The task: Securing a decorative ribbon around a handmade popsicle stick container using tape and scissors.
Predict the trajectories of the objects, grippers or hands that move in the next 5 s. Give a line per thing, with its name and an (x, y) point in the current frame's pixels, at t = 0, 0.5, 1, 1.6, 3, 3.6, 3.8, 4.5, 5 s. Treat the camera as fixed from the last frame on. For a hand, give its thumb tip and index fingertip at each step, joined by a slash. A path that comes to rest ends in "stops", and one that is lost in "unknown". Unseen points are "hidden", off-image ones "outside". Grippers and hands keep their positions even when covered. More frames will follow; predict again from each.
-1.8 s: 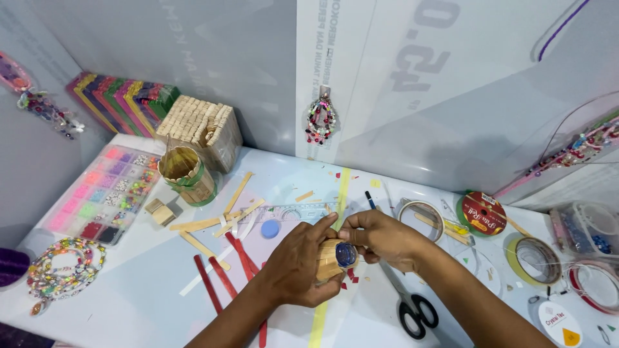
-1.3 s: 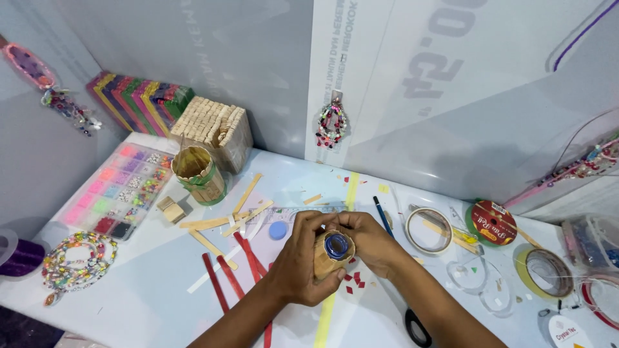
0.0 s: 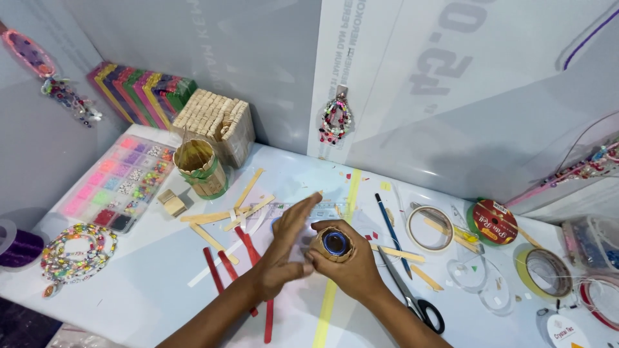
tapered popsicle stick container with green ribbon and blue bottle neck: (334, 246) (334, 246) (333, 248) (334, 247) (330, 232) (328, 240) (328, 242) (337, 239) (340, 238)
left hand: (310, 270)/(316, 196) (360, 264)/(356, 222) (354, 271)/(350, 236) (326, 302)/(311, 194) (343, 243)/(336, 191) (341, 226)/(342, 197) (344, 232)/(342, 196) (337, 232)/(349, 201) (333, 234)/(347, 197)
right hand: (309, 255)/(315, 228) (312, 275)/(319, 231) (328, 278)/(358, 198) (308, 264)/(314, 232) (317, 263)/(320, 227) (313, 271)/(318, 233) (312, 271)/(315, 237) (318, 271)/(324, 230) (322, 270)/(328, 232)

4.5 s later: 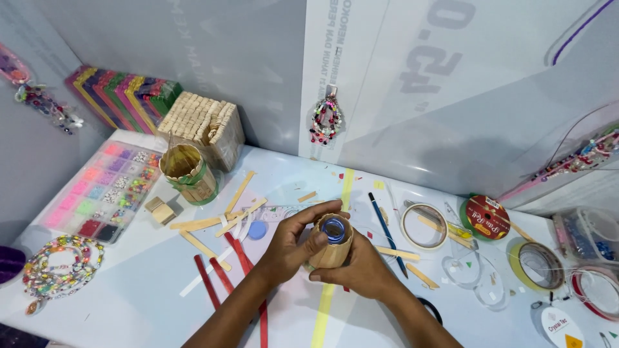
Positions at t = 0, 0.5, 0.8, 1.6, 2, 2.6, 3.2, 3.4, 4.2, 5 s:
tapered popsicle stick container with green ribbon and blue bottle neck: (330, 243) (332, 241) (337, 243) (347, 253) (342, 264) (339, 267) (333, 231) (331, 232) (331, 232) (347, 225)
left hand: (328, 237)/(340, 203) (324, 239)/(338, 199) (309, 231)/(331, 195) (306, 227)/(319, 195) (323, 229)/(321, 204) (324, 238)/(327, 222) (326, 239)/(326, 199) (330, 240)/(330, 207) (309, 222)/(313, 188) unknown
right hand: (311, 276)/(316, 233) (315, 274)/(320, 235) (328, 276)/(326, 224) (361, 280)/(326, 231) (364, 286)/(320, 243) (358, 293)/(320, 246) (324, 257)/(329, 212) (321, 258)/(326, 216) (320, 261)/(329, 209) (328, 249)/(358, 209)

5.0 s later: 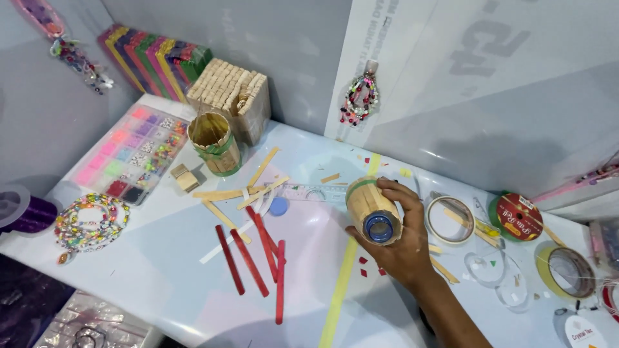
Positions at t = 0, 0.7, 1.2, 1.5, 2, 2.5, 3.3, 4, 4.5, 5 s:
tapered popsicle stick container with green ribbon and blue bottle neck: (373, 210) (369, 209) (329, 182) (347, 203) (361, 208) (340, 208) (334, 195) (350, 209) (366, 224) (363, 222)
right hand: (351, 232)/(387, 194) (350, 243)/(388, 193) (354, 225)/(368, 181) (339, 234)/(350, 188) (355, 223)/(355, 194) (356, 233)/(351, 207) (367, 213)/(366, 198) (368, 236)/(369, 198) (379, 246)/(368, 190) (370, 241)/(366, 182)

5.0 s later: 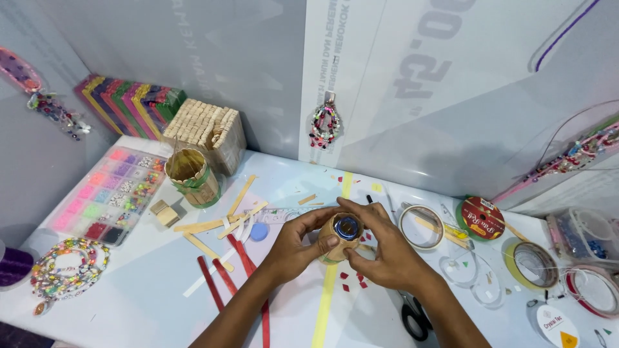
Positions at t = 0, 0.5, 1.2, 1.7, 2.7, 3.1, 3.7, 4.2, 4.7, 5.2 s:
tapered popsicle stick container with green ribbon and blue bottle neck: (339, 236) (335, 231) (335, 228) (332, 234) (331, 235) (328, 235) (327, 231) (331, 232) (332, 227) (332, 226)
left hand: (339, 238)/(343, 209) (333, 235)/(336, 208) (332, 232)/(334, 206) (348, 255)/(341, 207) (346, 245)/(341, 214) (345, 246)/(337, 213) (347, 253)/(336, 209) (350, 255)/(340, 207) (349, 249)/(333, 198) (347, 251)/(334, 199)
right hand: (349, 253)/(339, 198) (344, 244)/(344, 214) (342, 246)/(347, 218) (345, 248)/(353, 211) (355, 236)/(348, 218) (349, 228)/(339, 216) (340, 252)/(343, 233) (343, 250)/(343, 234) (339, 251)/(349, 199) (336, 242)/(339, 207)

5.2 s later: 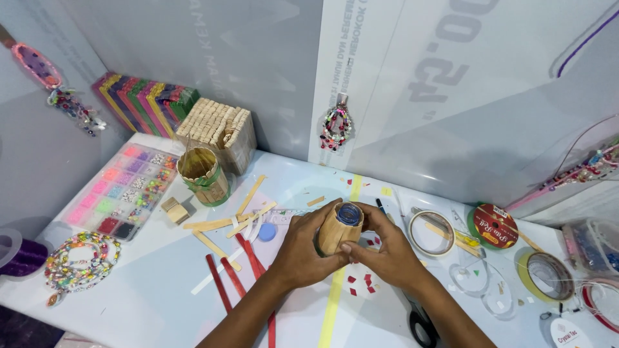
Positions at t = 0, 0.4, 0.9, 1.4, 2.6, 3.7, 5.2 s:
tapered popsicle stick container with green ribbon and blue bottle neck: (339, 229) (347, 246) (345, 247) (355, 246) (292, 196) (336, 250) (357, 249)
white double-sided tape roll: (432, 233) (432, 233) (432, 233) (432, 233) (432, 233) (418, 219) (415, 261)
left hand: (354, 254)/(342, 202) (345, 244)/(340, 204) (342, 240)/(341, 217) (314, 213)/(319, 191) (294, 203)/(294, 181) (332, 234)/(325, 208) (365, 260)/(367, 234)
right hand: (343, 245)/(347, 210) (357, 248)/(352, 212) (354, 251)/(349, 212) (369, 256)/(347, 216) (393, 238)/(391, 235) (410, 251)/(416, 251) (425, 266)/(423, 258)

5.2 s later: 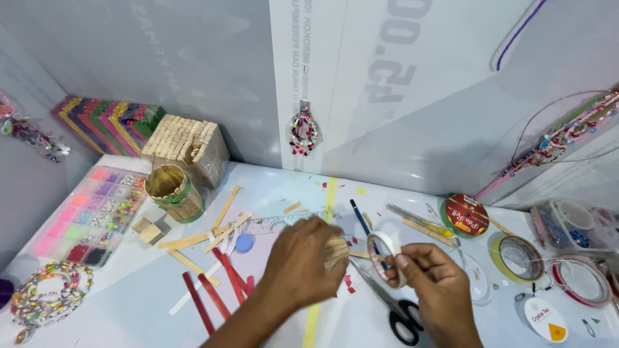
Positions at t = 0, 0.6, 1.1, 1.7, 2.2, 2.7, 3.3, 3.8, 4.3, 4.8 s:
tapered popsicle stick container with green ribbon and blue bottle neck: (332, 252) (334, 240) (329, 241) (327, 244) (325, 247) (322, 253) (320, 255) (320, 259) (320, 261) (320, 264)
white double-sided tape roll: (385, 259) (417, 259) (377, 259) (373, 255) (371, 255) (370, 255) (378, 255) (378, 249) stops
left hand: (340, 263)/(340, 236) (353, 265)/(339, 222) (349, 263)/(336, 218) (349, 265)/(335, 219) (340, 252)/(335, 220) (335, 247)/(337, 229) (326, 241)/(335, 228) (320, 241)/(335, 230) (315, 242)/(336, 231) (313, 244)/(338, 233)
right hand: (399, 262)/(397, 255) (395, 254)/(396, 258) (360, 253)/(365, 260) (354, 249)/(360, 256) (349, 249)/(358, 257) (353, 252)/(354, 255) (356, 251)/(356, 246) (354, 245)/(355, 239) (351, 242)/(354, 239) (350, 243)/(351, 240)

